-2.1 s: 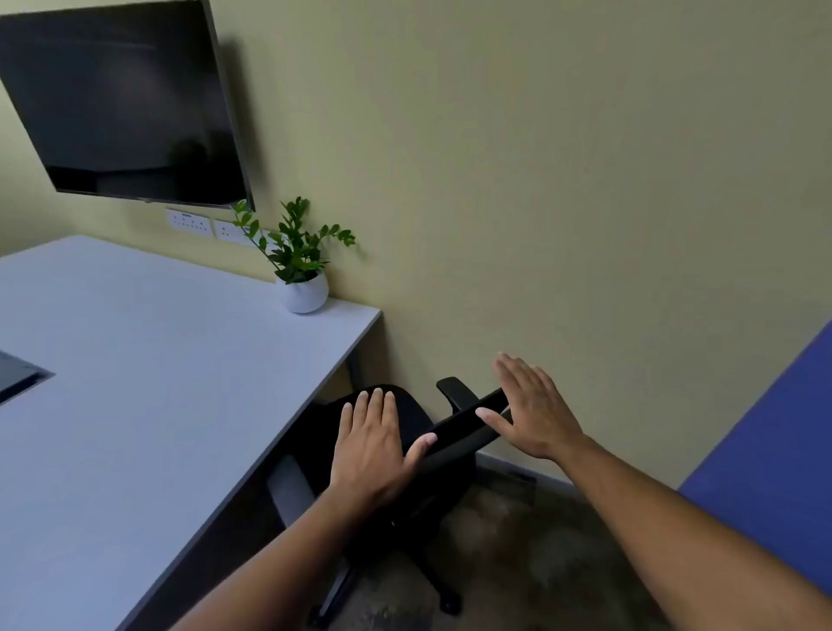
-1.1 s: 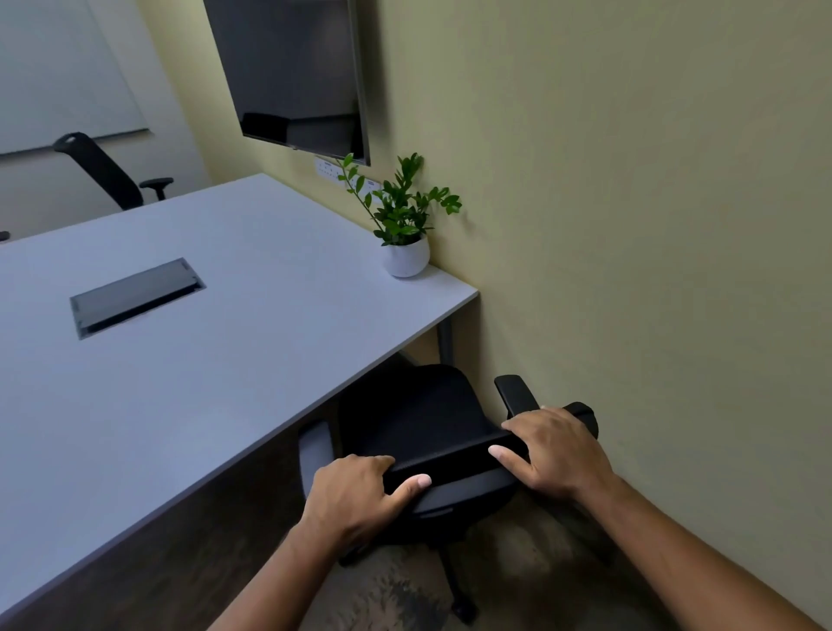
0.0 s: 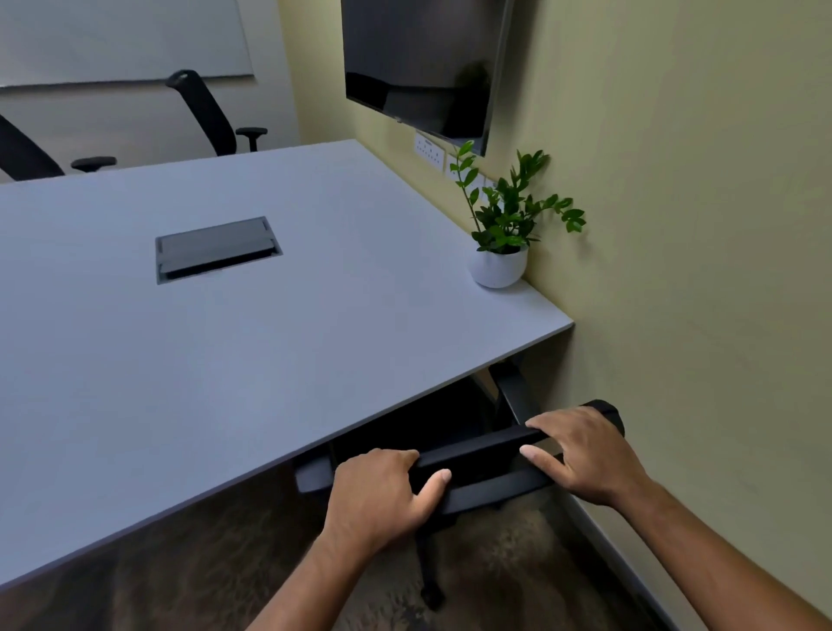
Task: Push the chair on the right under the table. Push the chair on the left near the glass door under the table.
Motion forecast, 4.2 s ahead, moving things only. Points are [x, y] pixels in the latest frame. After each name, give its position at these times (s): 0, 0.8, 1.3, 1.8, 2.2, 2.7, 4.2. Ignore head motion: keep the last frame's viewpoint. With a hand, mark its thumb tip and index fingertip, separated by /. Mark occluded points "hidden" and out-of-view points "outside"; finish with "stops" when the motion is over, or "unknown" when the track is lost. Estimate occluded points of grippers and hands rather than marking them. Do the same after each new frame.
black office chair: [468, 471] [470, 418] [463, 401] [457, 403] [451, 412] [451, 412] hidden
left hand: [445, 468]/[409, 462] [442, 402]/[409, 419] [433, 372]/[408, 393] [431, 372]/[400, 362] [418, 372]/[360, 343] [327, 431]/[243, 414] unknown
right hand: [524, 441]/[533, 425] [505, 371]/[508, 363] [495, 345]/[499, 344] [497, 345]/[497, 343] [493, 335]/[480, 299] [410, 347]/[394, 305] outside

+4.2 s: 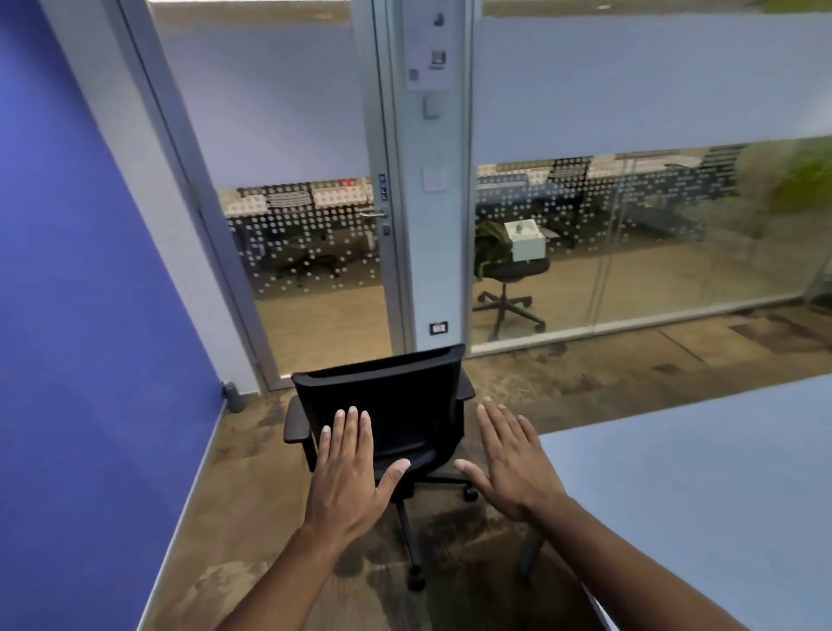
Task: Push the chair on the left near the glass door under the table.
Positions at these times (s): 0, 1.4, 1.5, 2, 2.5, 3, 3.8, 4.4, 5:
black office chair: [390, 414] [389, 437] [390, 440] [388, 475] [396, 513] [405, 585] outside outside outside
left hand: [402, 461]/[361, 414] [373, 363]/[349, 379] [373, 368]/[349, 380] [377, 413]/[355, 413] [380, 473]/[356, 465] [378, 594]/[349, 562] outside outside outside
right hand: [463, 455]/[483, 404] [386, 363]/[412, 366] [386, 366]/[413, 370] [396, 418]/[427, 414] [402, 480]/[437, 467] [408, 600]/[451, 567] outside outside outside

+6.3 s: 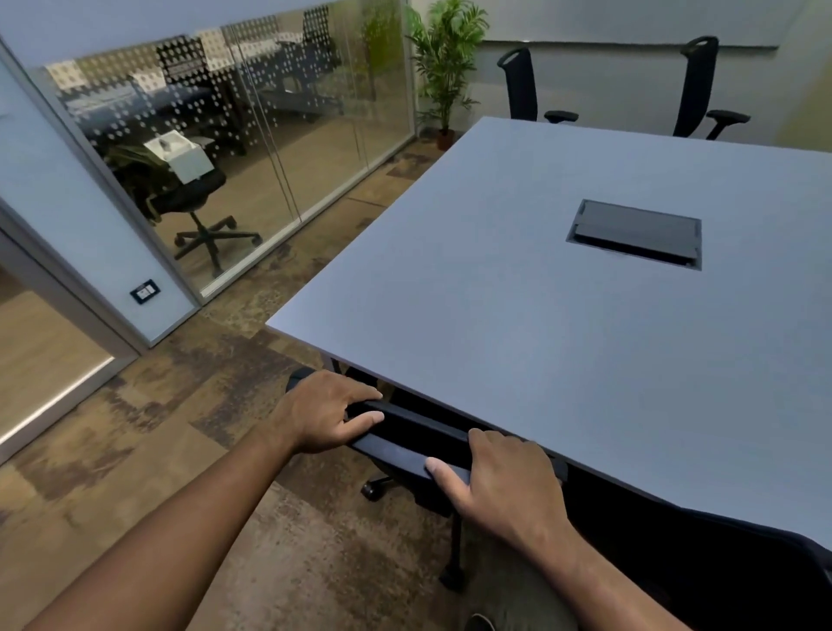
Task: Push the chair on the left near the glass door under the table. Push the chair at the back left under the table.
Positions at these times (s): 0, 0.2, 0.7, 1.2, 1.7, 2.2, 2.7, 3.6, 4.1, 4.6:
black office chair: [413, 449] [421, 431] [412, 402] [393, 411] [350, 407] [350, 407] hidden hidden hidden hidden
left hand: [380, 407]/[379, 391] [391, 389]/[387, 380] [389, 364]/[369, 369] [387, 374]/[392, 342] [273, 318]/[279, 278] [180, 272]/[182, 244] [198, 217]/[193, 194] [250, 103]/[249, 86] [322, 85]/[322, 71] [384, 67]/[384, 55]
right hand: [432, 452]/[480, 471] [439, 430]/[483, 447] [427, 407]/[472, 422] [419, 389]/[463, 388] [311, 311]/[368, 293] [232, 266]/[282, 245] [218, 209]/[257, 194] [273, 103]/[299, 90] [336, 82]/[358, 72] [396, 65]/[414, 55]

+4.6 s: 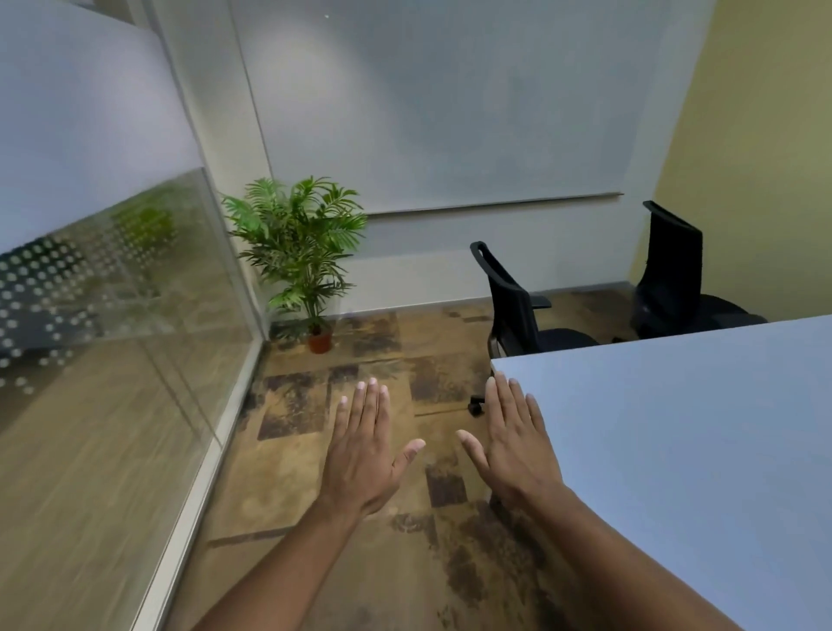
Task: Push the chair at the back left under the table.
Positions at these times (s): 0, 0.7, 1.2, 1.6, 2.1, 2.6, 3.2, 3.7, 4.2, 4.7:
black office chair: [517, 316] [517, 316] [517, 316] [517, 316] [515, 296] [523, 290] [552, 284] [577, 281] [599, 282] [612, 279]
left hand: [421, 441]/[382, 390] [439, 280]/[423, 258] [480, 248]/[474, 231] [490, 252]/[497, 240] [495, 245]/[501, 254] [509, 242]/[517, 252] [541, 242]/[550, 250] [569, 242]/[581, 250] [598, 245]/[612, 254] [622, 249]/[636, 261]
right hand: [462, 427]/[491, 380] [466, 273]/[491, 260] [485, 257]/[515, 254] [486, 268]/[518, 268] [483, 261]/[516, 270] [495, 253]/[526, 264] [521, 249]/[544, 267] [546, 245]/[572, 265] [568, 245]/[591, 267] [587, 243]/[602, 267]

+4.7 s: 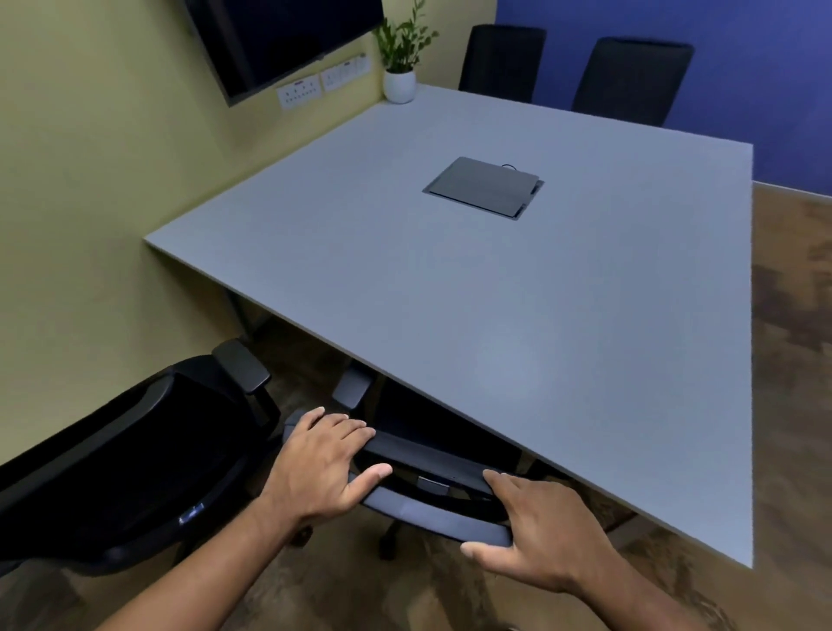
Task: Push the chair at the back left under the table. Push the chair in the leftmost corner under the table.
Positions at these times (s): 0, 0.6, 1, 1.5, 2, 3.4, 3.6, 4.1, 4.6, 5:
black office chair: [429, 471] [457, 445] [458, 436] [454, 436] [374, 390] stops
black office chair: [130, 468] [130, 468] [130, 468] [130, 468] [130, 468] [130, 468] [130, 468] [153, 478] [171, 466] [194, 437]
left hand: [384, 463]/[367, 438] [418, 411]/[407, 388] [422, 398]/[410, 383] [421, 399]/[408, 388] [410, 386]/[392, 330] outside outside outside outside outside/[6, 428]
right hand: [461, 542]/[480, 473] [485, 484]/[509, 432] [480, 461]/[519, 436] [487, 447]/[519, 435] [489, 410]/[539, 372] [44, 420]/[85, 348] [23, 440]/[67, 369] [52, 443]/[133, 424] [77, 431]/[148, 420] [91, 411]/[159, 412]

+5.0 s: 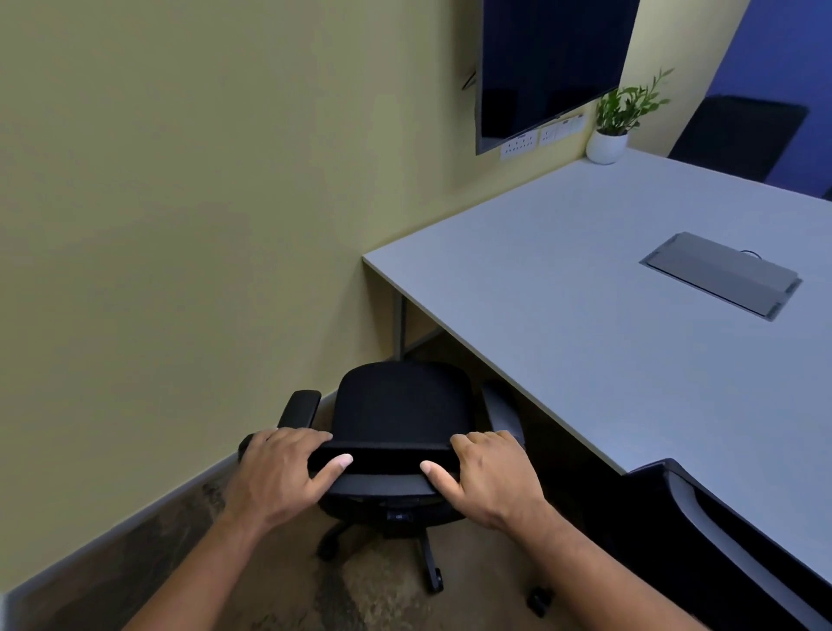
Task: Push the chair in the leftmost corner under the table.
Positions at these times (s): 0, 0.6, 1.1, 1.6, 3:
black office chair: [390, 466] [416, 427] [412, 408] [410, 385] [439, 371]
left hand: [345, 452]/[327, 439] [375, 380]/[365, 373] [392, 338]/[389, 333] [407, 302]/[405, 301] [417, 266]/[419, 269]
right hand: [427, 458]/[467, 471] [442, 400]/[478, 426] [452, 362]/[480, 388] [453, 323]/[475, 351] [437, 293]/[466, 311]

